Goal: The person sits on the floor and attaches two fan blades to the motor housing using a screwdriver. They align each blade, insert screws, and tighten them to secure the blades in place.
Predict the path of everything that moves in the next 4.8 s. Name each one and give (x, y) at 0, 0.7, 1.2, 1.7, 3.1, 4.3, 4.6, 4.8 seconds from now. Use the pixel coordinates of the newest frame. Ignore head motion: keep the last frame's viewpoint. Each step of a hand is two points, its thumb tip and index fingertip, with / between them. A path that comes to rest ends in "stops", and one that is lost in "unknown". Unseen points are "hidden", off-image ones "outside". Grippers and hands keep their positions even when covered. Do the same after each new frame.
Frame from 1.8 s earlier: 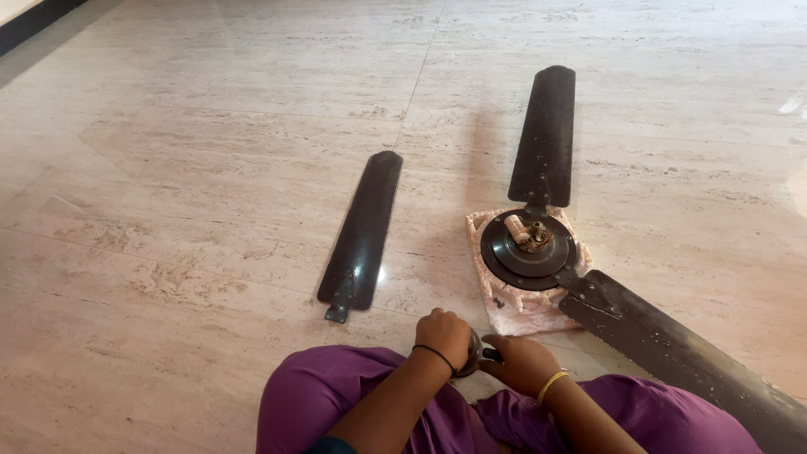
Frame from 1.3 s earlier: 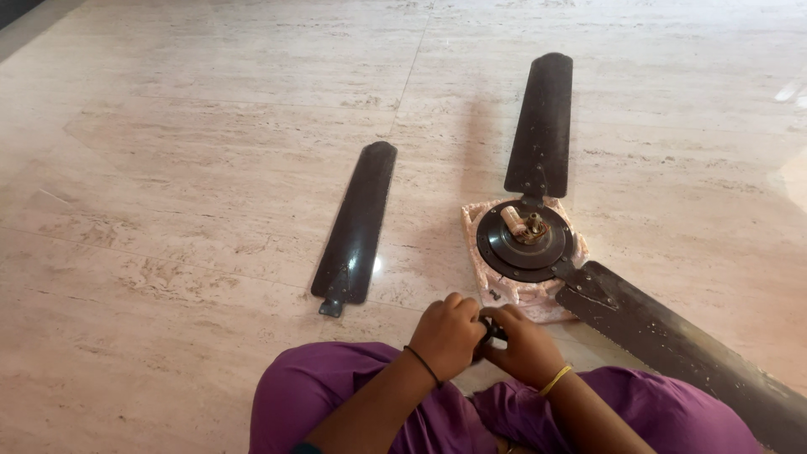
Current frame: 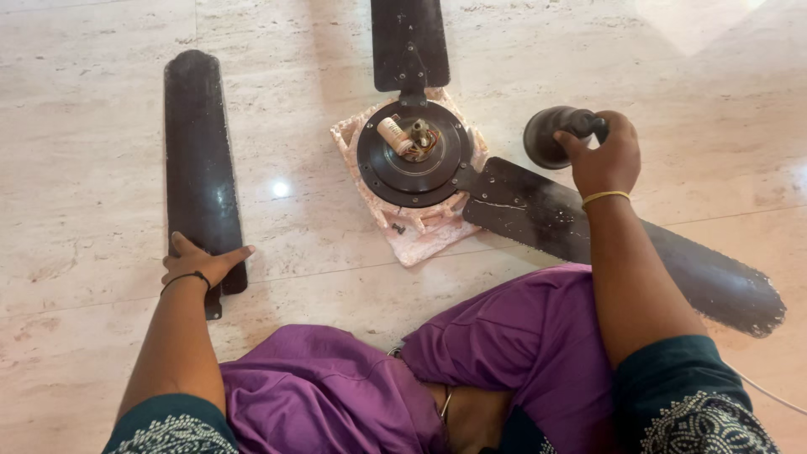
dark brown fan blade: (202, 177) (203, 158) (209, 193) (191, 186) (214, 298) (224, 277) stops
dark cone-shaped fan canopy: (557, 136) (570, 159) (559, 177) stops
black-handled screwdriver: (601, 127) (622, 143) (428, 262) (427, 247) (478, 245) (429, 308) stops
left hand: (254, 253)/(174, 232) (243, 215)/(191, 217) (259, 213)/(307, 200) (359, 269)/(295, 246) (343, 267)/(344, 192) stops
right hand: (559, 137)/(593, 125) (581, 148)/(623, 138) (391, 273)/(391, 237) (422, 205)/(424, 212) (462, 257)/(468, 248) (422, 261)/(429, 252) (435, 249)/(434, 245) (423, 242)/(423, 238)

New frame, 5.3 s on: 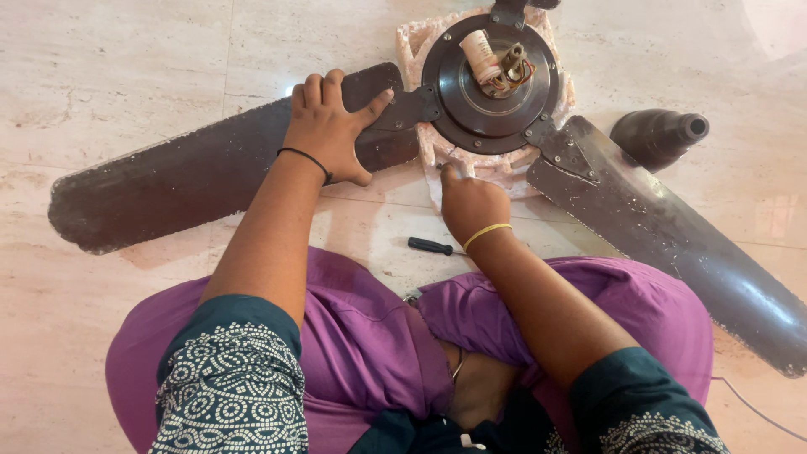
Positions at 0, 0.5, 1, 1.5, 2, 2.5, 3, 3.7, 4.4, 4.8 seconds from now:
dark brown fan blade: (233, 164) (238, 165) (237, 166) (239, 165) (229, 163) (225, 168) (227, 167) (230, 169) (246, 171) (241, 179)
small dark screw: (440, 165) (446, 161) (452, 156) (456, 150) hidden hidden hidden hidden hidden hidden
right hand: (457, 192)/(454, 180) (446, 185)/(455, 185) (462, 151)/(461, 148) (461, 153)/(462, 141) (444, 96)/(439, 93) (438, 81)/(432, 85) (434, 93)/(433, 92) (432, 104)/(436, 94) (428, 103)/(430, 104) (431, 98)/(431, 97)

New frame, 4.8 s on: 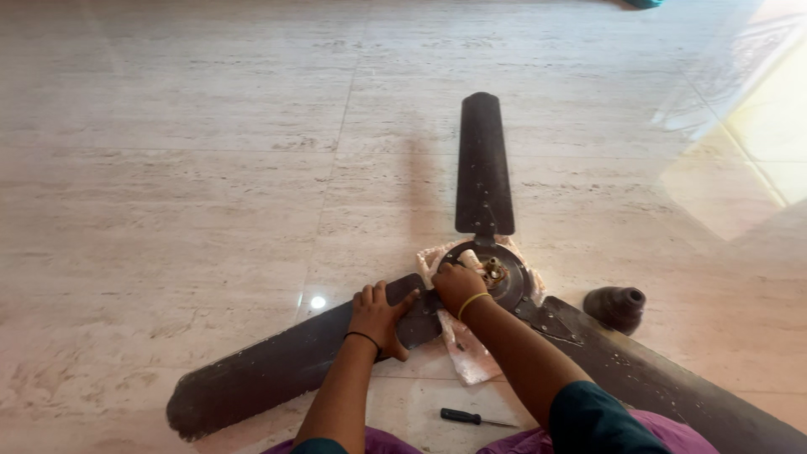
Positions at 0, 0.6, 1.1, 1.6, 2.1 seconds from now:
dark brown fan blade: (303, 357) (319, 349) (343, 328) (307, 351) (300, 355)

